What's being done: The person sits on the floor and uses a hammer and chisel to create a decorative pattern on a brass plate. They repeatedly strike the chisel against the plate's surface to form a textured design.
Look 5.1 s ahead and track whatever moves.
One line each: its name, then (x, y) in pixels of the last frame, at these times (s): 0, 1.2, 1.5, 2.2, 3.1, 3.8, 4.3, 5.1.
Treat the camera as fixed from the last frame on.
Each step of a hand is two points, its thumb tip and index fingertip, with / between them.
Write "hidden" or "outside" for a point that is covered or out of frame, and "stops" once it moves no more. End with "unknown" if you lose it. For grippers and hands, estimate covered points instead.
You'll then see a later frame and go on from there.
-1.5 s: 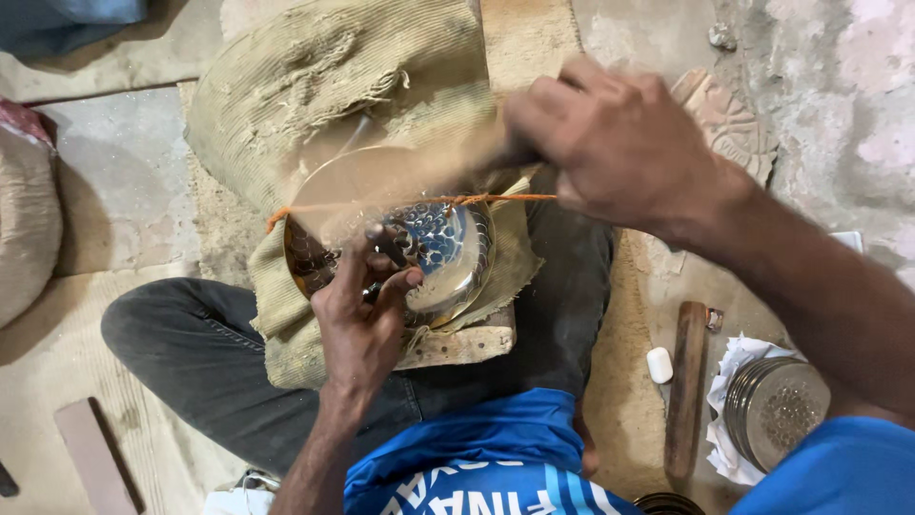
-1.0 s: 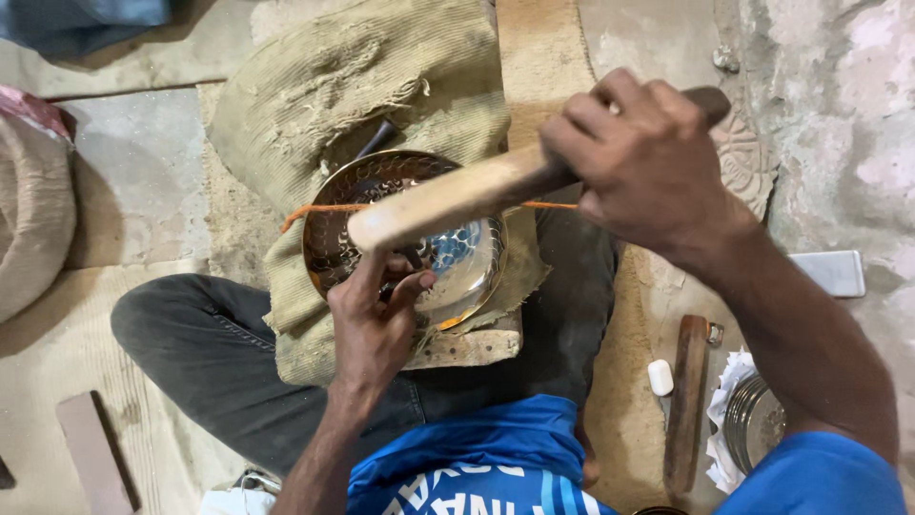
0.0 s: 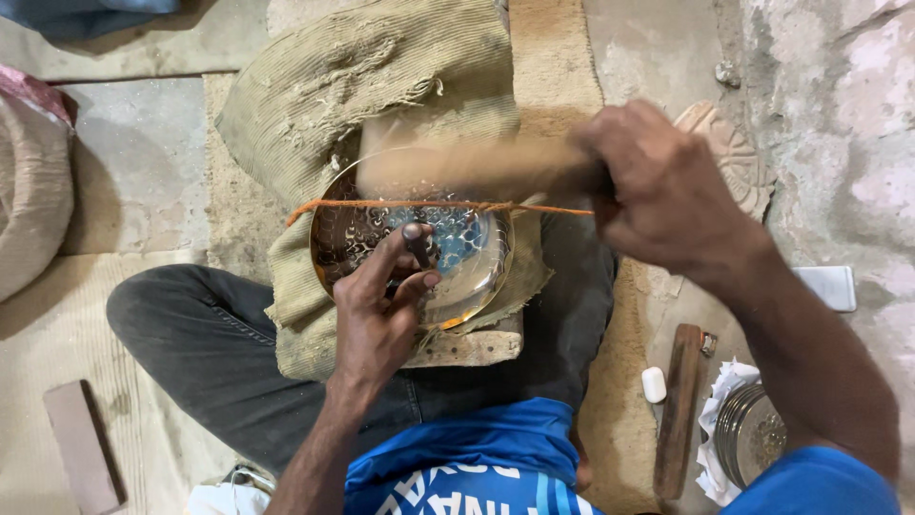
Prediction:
wooden mallet stick: (508, 169) (477, 173) (462, 155) (494, 149) (498, 171) (501, 176) (516, 154) (496, 198)
dark metal chisel: (420, 249) (433, 242) (434, 240) (444, 237) stops
left hand: (429, 279)/(422, 231) (427, 267)/(436, 211) (428, 267)/(430, 212) (437, 265)/(438, 213) (434, 263)/(441, 207) (435, 259)/(442, 202) (434, 257)/(444, 203) (423, 259)/(445, 199)
right hand: (589, 184)/(579, 145) (570, 190)/(578, 167) (565, 203)/(555, 182) (574, 217)/(571, 197) (582, 230)/(578, 205) (598, 236)/(588, 213) (578, 235)/(599, 210) (592, 232)/(600, 216)

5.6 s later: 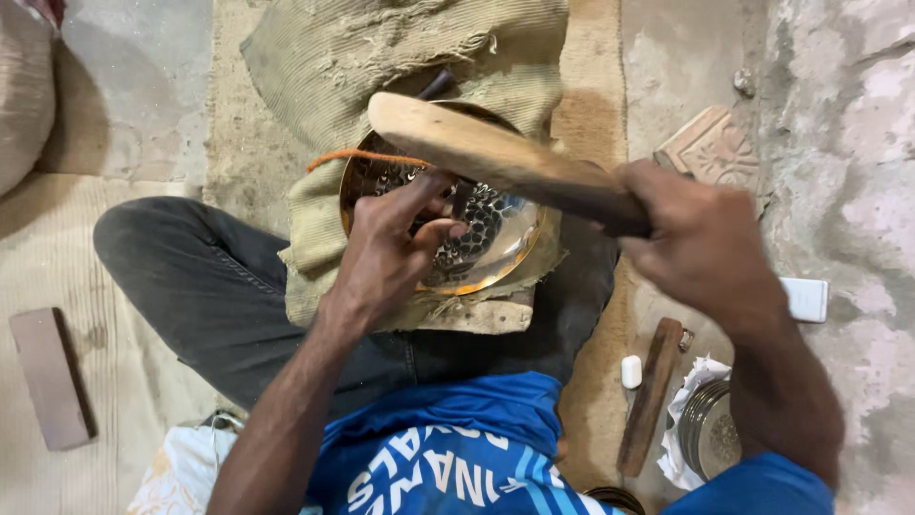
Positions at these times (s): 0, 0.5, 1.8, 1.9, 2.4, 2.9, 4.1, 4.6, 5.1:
wooden mallet stick: (515, 163) (621, 130) (467, 180) (467, 128) (484, 108) (509, 102) (551, 97) (484, 106) (586, 123)
dark metal chisel: (460, 199) (314, 186) (425, 213) (421, 201) (426, 200) (432, 200) (419, 190) (425, 193) (383, 190)
orange string: (393, 157) (393, 157) (393, 157) (393, 157) (393, 157) (393, 157) (393, 157) (393, 157) (472, 212)
left hand: (449, 223)/(458, 170) (333, 221)/(303, 168) (426, 225)/(418, 172) (424, 227)/(419, 170) (407, 236)/(425, 171) (405, 236)/(434, 174) (426, 218)/(418, 164) (431, 226)/(421, 173) (381, 220)/(420, 157)
right hand: (607, 228)/(610, 187) (598, 250)/(633, 205) (560, 256)/(551, 182) (573, 225)/(577, 147) (579, 220)/(597, 136) (584, 221)/(607, 135) (607, 200)/(639, 108) (590, 215)/(587, 139) (562, 256)/(562, 200)

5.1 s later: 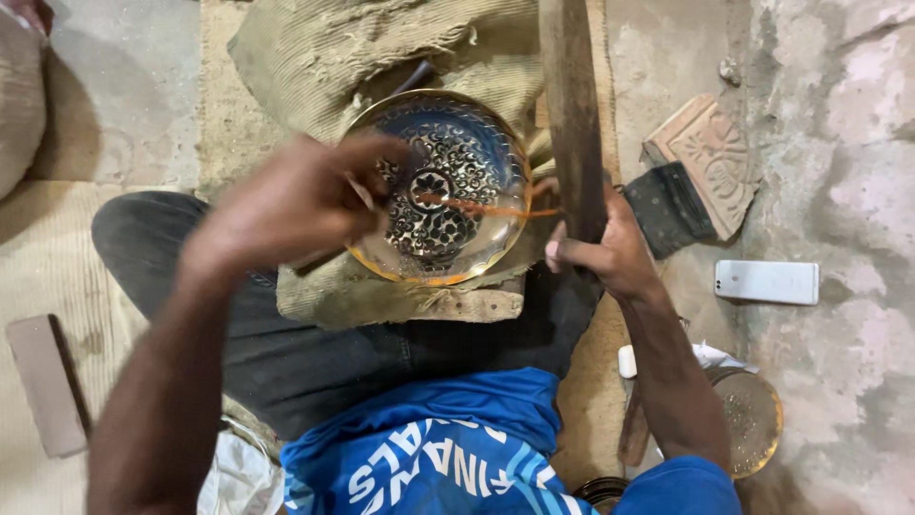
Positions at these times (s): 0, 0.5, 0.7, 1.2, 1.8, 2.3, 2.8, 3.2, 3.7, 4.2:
wooden mallet stick: (575, 114) (607, 96) (634, 101) (559, 99) (605, 58) (571, 53) (517, 92) (522, 138) (532, 116) (627, 82)
dark metal chisel: (375, 186) (278, 46) (414, 168) (341, 106) (425, 24) (365, 34) (437, 175) (442, 179) (444, 173) (448, 172)
orange string: (465, 206) (450, 103) (510, 131) (515, 126) (473, 87) (449, 114) (403, 112) stops
left hand: (373, 216)/(411, 153) (328, 115)/(295, 28) (434, 215)/(436, 173) (379, 145)/(352, 69) (396, 94)/outside (365, 104)/(363, 6) (440, 213)/(442, 152) (433, 207)/(441, 143) stops
right hand: (555, 248)/(554, 192) (581, 197)/(582, 146) (569, 175)/(595, 156) (547, 205)/(549, 168) (539, 112)/(543, 98) (536, 130)/(548, 98) (557, 149)/(577, 82) (598, 145)/(586, 117) (606, 110)/(606, 92) (618, 117)/(630, 86)

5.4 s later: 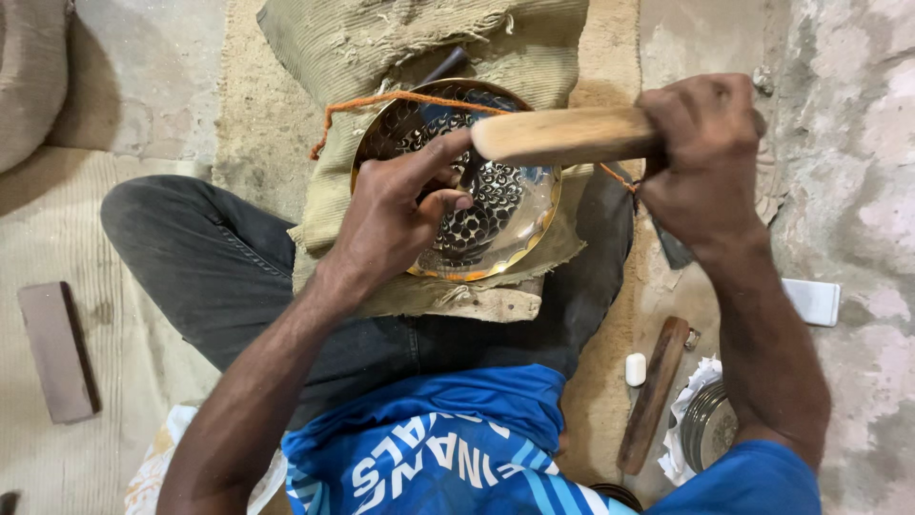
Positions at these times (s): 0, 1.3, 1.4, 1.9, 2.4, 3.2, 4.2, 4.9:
wooden mallet stick: (593, 134) (541, 123) (676, 93) (568, 126) (547, 140) (659, 114) (697, 165) (606, 149)
dark metal chisel: (470, 167) (495, 172) (502, 166) (505, 169) (497, 175) (504, 167) (532, 176) (540, 179)
left hand: (458, 194)/(477, 127) (460, 187)/(503, 137) (459, 191)/(498, 135) (462, 191)/(505, 137) (463, 188)/(504, 137) (473, 191)/(511, 140) (497, 194)/(548, 148) (511, 199)/(561, 143)
right hand: (648, 125)/(639, 108) (628, 185)/(633, 175) (632, 190)/(640, 175) (628, 203)/(643, 180) (625, 219)/(639, 194) (623, 218)/(647, 205) (619, 239)/(665, 195) (628, 238)/(657, 200)

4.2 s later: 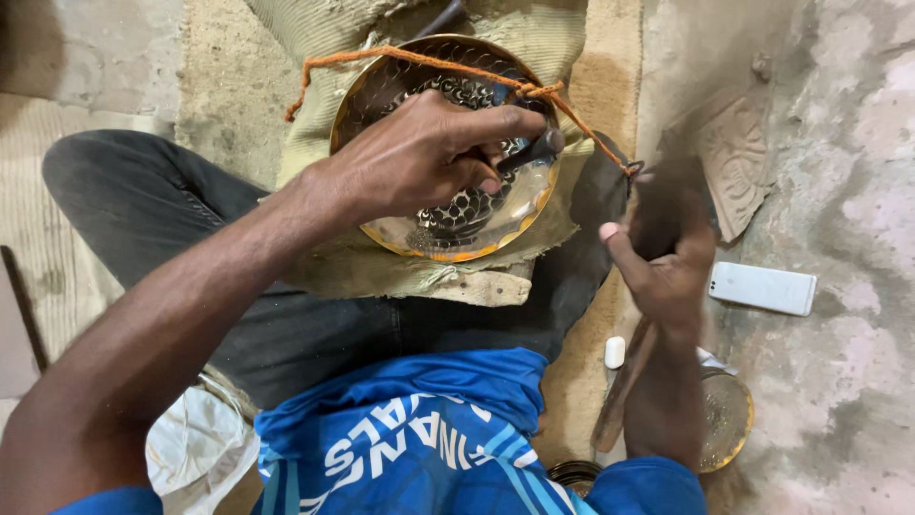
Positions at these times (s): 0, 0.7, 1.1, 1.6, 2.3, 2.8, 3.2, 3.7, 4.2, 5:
wooden mallet stick: (693, 150) (601, 128) (646, 177) (610, 130) (613, 133) (659, 201) (574, 287) (553, 305) (558, 291) (597, 323)
dark metal chisel: (526, 153) (534, 157) (540, 154) (540, 156) (537, 154) (528, 185) (522, 235) (510, 247) (512, 231) (516, 229)
left hand: (488, 171)/(544, 124) (502, 176)/(558, 120) (506, 178)/(562, 123) (502, 182)/(556, 125) (511, 171)/(563, 117) (499, 198)/(555, 167) (485, 233)/(531, 233) (478, 227)/(472, 233) (473, 243)/(523, 228) (477, 240)/(532, 224)
right hand: (609, 223)/(658, 180) (617, 222)/(649, 184) (608, 222)/(655, 194) (605, 232)/(648, 205) (618, 222)/(661, 202) (593, 286)/(626, 251) (537, 360)/(539, 329) (514, 374)/(516, 352) (534, 369)/(532, 354) (530, 375)/(528, 358)

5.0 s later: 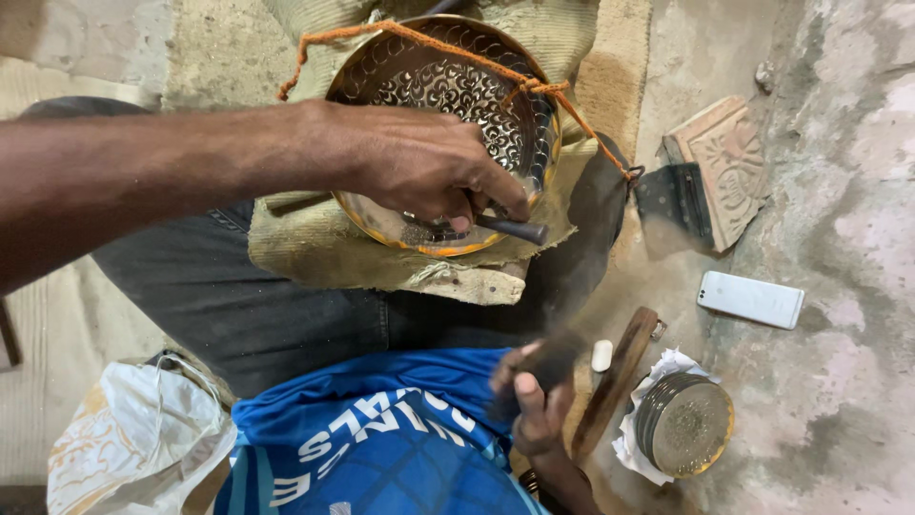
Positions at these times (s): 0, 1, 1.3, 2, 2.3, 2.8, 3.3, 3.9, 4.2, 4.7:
wooden mallet stick: (586, 326) (574, 317) (631, 315) (586, 294) (585, 303) (615, 323) (578, 337) (649, 269) (628, 193) (599, 190)
dark metal chisel: (512, 227) (515, 217) (513, 215) (515, 215) (515, 218) (514, 222) (512, 232) (499, 177) (509, 183) (500, 174)
left hand: (472, 236)/(528, 223) (489, 228)/(520, 221) (472, 228)/(530, 205) (474, 220)/(528, 201) (477, 230)/(536, 204) (474, 224)/(534, 209) (467, 237)/(524, 227) (463, 209)/(514, 152) (467, 206)/(523, 157) (463, 203)/(505, 158)
right hand: (516, 374)/(516, 357) (516, 378)/(518, 367) (564, 378)/(556, 347) (555, 370)/(555, 329) (565, 371)/(568, 345) (553, 374)/(554, 353) (529, 380)/(531, 359) (577, 319)/(592, 295) (595, 257)/(630, 240) (598, 246)/(623, 223)

